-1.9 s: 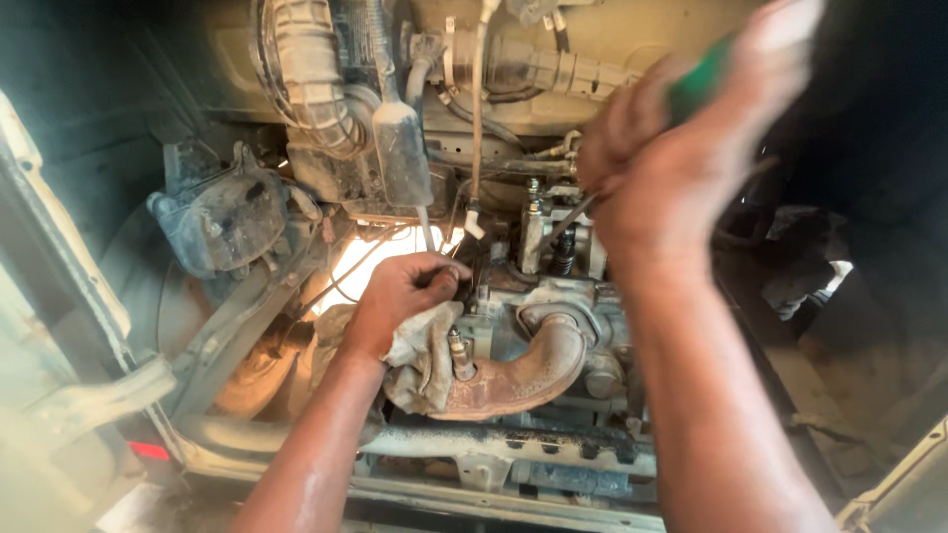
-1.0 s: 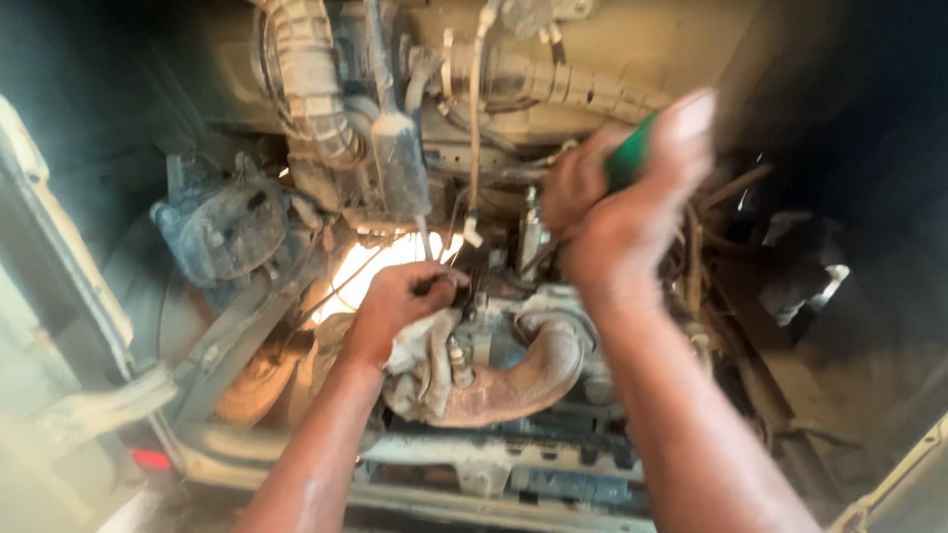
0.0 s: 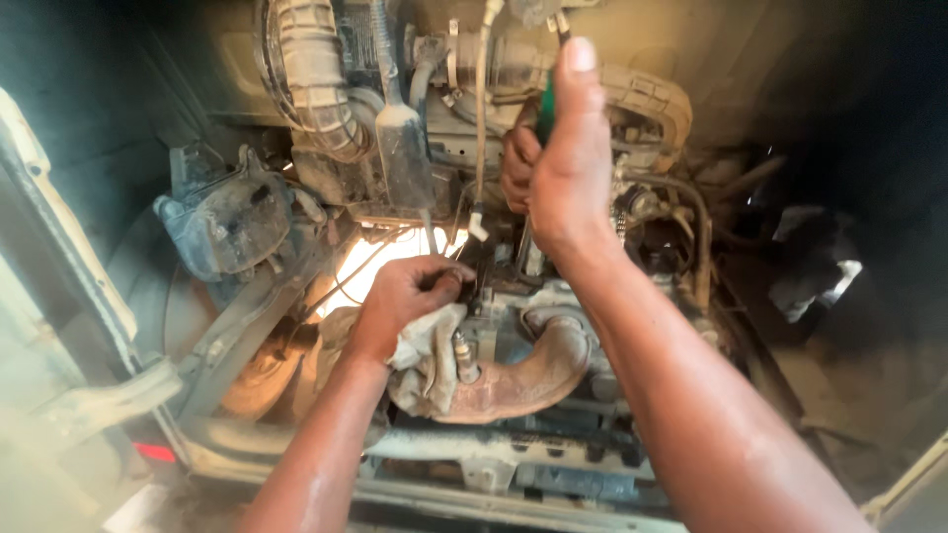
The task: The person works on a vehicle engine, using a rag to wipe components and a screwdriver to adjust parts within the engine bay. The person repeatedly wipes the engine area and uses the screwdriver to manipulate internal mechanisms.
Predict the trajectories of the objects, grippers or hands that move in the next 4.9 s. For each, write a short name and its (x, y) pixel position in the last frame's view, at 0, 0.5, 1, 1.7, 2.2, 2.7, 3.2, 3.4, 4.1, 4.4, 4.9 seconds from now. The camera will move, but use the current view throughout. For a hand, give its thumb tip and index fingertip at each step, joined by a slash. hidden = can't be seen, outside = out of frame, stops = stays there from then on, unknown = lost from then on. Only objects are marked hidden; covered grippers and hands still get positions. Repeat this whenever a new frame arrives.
green-handled screwdriver: (539, 163) (608, 135) (595, 86) (503, 139) (522, 105) (470, 156) (490, 167) (563, 131) (612, 136) (577, 160) (606, 155)
right hand: (601, 33)/(555, 139) (727, 45)/(615, 135) outside/(593, 101) (552, 23)/(513, 134) (523, 52)/(501, 139) (493, 85)/(483, 176) (517, 119)/(481, 188) (611, 41)/(532, 111) (743, 13)/(632, 101) (683, 54)/(594, 124) (753, 64)/(643, 134)

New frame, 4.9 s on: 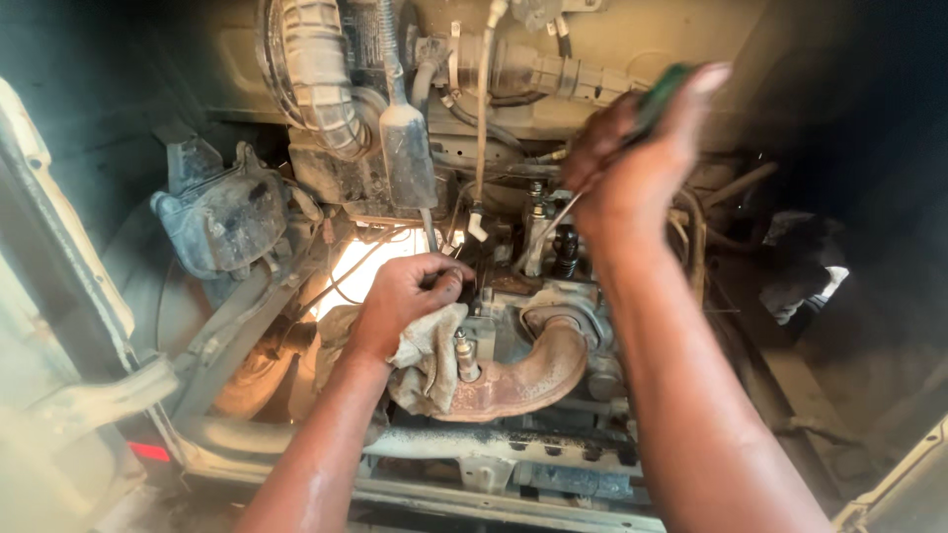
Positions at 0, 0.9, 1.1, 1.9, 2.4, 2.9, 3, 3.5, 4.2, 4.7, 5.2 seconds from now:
green-handled screwdriver: (610, 158) (707, 120) (604, 189) (460, 172) (504, 146) (507, 140) (475, 178) (457, 219) (468, 217) (482, 218) (458, 220)
dirty beige rag: (425, 360) (422, 361) (425, 366) (424, 360) (424, 360) (425, 356) (424, 357) (453, 364) (463, 358) (459, 368) (454, 366)
left hand: (462, 284)/(469, 274) (459, 280)/(465, 273) (460, 281)/(466, 272) (457, 280)/(468, 273) (460, 282)/(466, 269) (454, 281)/(462, 269) (451, 274)/(461, 260) (496, 238)/(502, 239) (496, 232)/(501, 238) (490, 249)/(504, 247) (488, 238)/(495, 254)
right hand: (760, 68)/(648, 138) (876, 66)/(725, 123) (730, 108)/(627, 157) (489, 84)/(467, 165) (569, 42)/(510, 134) (528, 72)/(481, 161) (516, 99)/(475, 180) (453, 175)/(430, 168) (304, 86)/(398, 65) (247, 132)/(337, 126) (244, 197)/(326, 201)

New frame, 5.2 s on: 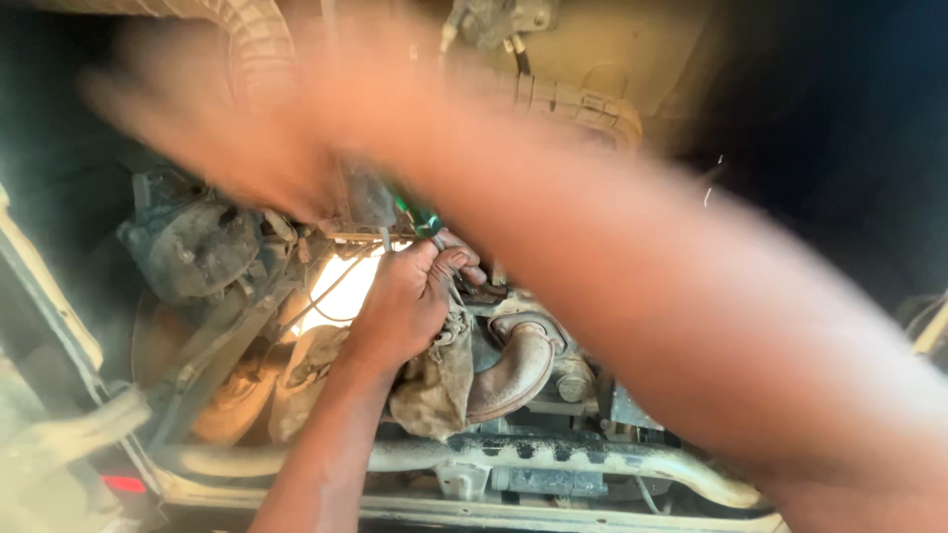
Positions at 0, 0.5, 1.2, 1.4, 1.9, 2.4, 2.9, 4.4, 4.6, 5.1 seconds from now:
green-handled screwdriver: (436, 238) (418, 244) (446, 243) (456, 253) (431, 256) (447, 257) (464, 259) (623, 223) (539, 228) (592, 201)
left hand: (464, 254)/(472, 269) (457, 257)/(473, 272) (467, 264)/(474, 276) (467, 271)/(483, 273) (468, 275)/(476, 270) (460, 272)/(464, 258) (472, 280)/(479, 272) (446, 260)/(448, 276) stops
right hand: (229, 224)/(307, 225) (200, 232)/(286, 241) (236, 208)/(331, 217) (249, 202)/(349, 216) (190, 227)/(298, 231) (129, 264)/(266, 303) (448, 203)/(418, 241) (747, 217)/(620, 253) (643, 171)/(570, 233) (671, 165)/(579, 228)

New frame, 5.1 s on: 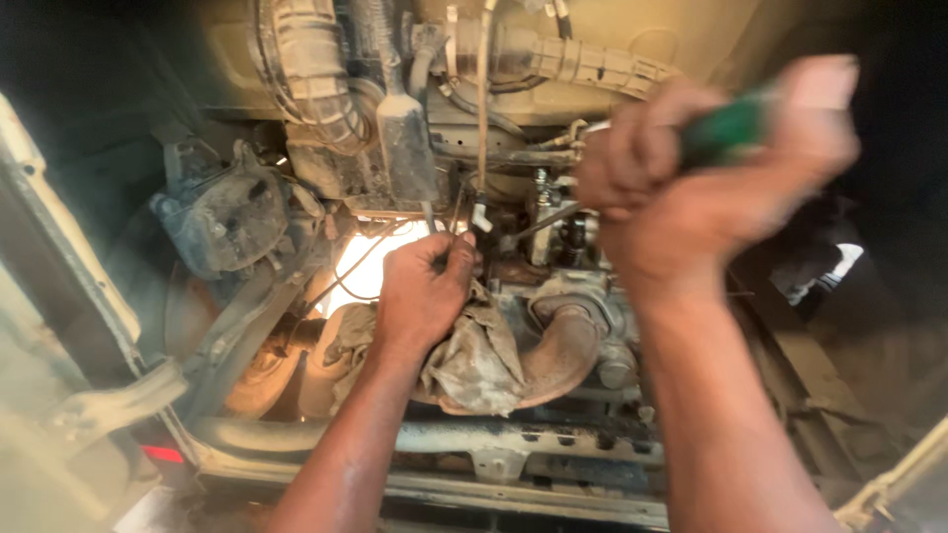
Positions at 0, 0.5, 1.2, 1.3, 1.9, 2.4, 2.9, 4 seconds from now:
green-handled screwdriver: (644, 170) (577, 191) (622, 139) (578, 154) (610, 177) (624, 193) (611, 186) (620, 199)
right hand: (743, 126)/(625, 200) (708, 113)/(597, 184) (734, 56)/(613, 131) (684, 68)/(584, 146) (724, 124)/(609, 187) (734, 150)/(608, 190) (772, 139)/(636, 203) (765, 171)/(624, 202)

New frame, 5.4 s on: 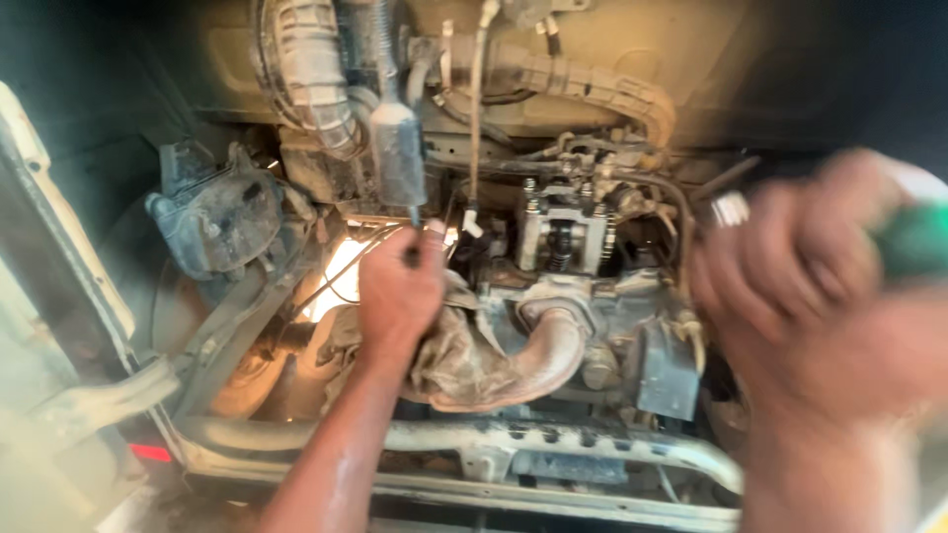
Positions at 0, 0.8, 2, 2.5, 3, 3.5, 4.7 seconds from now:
green-handled screwdriver: (829, 259) (685, 400) (747, 338) (710, 204) (693, 203) (729, 208) (651, 191)
dirty beige rag: (452, 348) (473, 373) (444, 334) (455, 335) stops
left hand: (437, 230)/(430, 252) (527, 308)/(557, 277) (442, 293)/(449, 274) (442, 254)/(447, 292) stops
right hand: outside/(790, 292) (765, 324)/(698, 384) (926, 304)/(790, 332) (862, 151)/(756, 198) (833, 135)/(735, 193) (842, 155)/(754, 198) (772, 122)/(689, 170)

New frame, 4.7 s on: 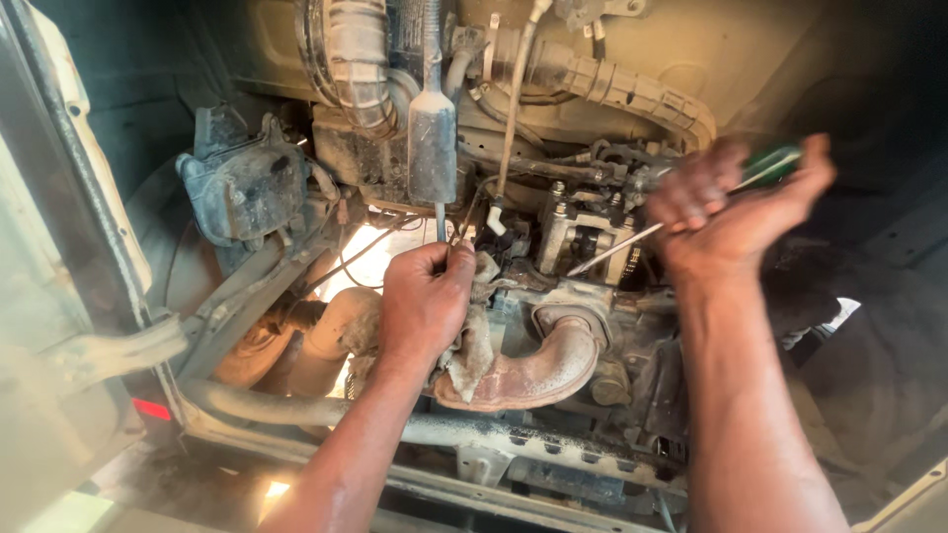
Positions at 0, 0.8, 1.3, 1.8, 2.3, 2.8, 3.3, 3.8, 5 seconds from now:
green-handled screwdriver: (693, 209) (716, 180) (800, 259) (758, 384) (756, 382) (756, 379) (749, 381) stops
dirty beige rag: (471, 335) (474, 334) (453, 310) (482, 333) (385, 303) (489, 376) (500, 369) (513, 379) (517, 379)
left hand: (469, 245)/(469, 285) (469, 245)/(468, 289) (425, 221)/(391, 222) (575, 340)/(606, 270) (425, 206)/(398, 204) (536, 323)/(577, 264) (610, 291)/(590, 291) (620, 325)/(652, 250) (622, 318)/(638, 292)
right hand: (836, 150)/(739, 191) (838, 107)/(710, 171) outside/(818, 288) (918, 356)/(790, 385) (918, 351)/(803, 378) (907, 349)/(796, 375) (904, 345)/(798, 373) stops

